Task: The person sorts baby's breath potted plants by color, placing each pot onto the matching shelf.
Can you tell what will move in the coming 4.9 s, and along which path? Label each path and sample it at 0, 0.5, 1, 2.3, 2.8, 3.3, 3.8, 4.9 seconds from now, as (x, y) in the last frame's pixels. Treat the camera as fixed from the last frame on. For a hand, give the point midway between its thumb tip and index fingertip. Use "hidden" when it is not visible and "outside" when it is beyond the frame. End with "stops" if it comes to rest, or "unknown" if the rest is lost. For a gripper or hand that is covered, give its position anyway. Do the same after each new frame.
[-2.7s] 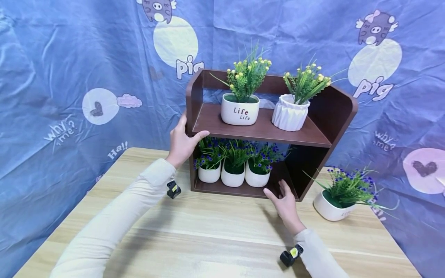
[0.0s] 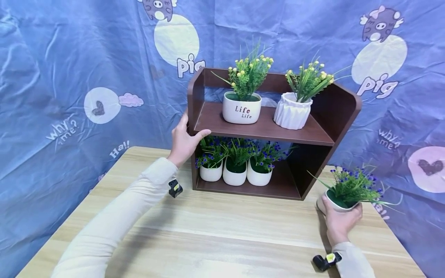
white pot with purple flowers: (341, 198) (345, 201) (345, 201) (328, 212) (308, 212) (300, 196) (293, 179) (288, 171)
right hand: (348, 198) (360, 210) (358, 209) (339, 222) (321, 224) (311, 206) (302, 187) (296, 174)

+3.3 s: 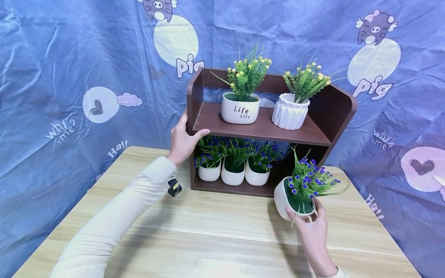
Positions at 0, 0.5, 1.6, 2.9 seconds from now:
white pot with purple flowers: (298, 195) (291, 178) (285, 170) hidden
right hand: (308, 204) (299, 186) (294, 174) unknown

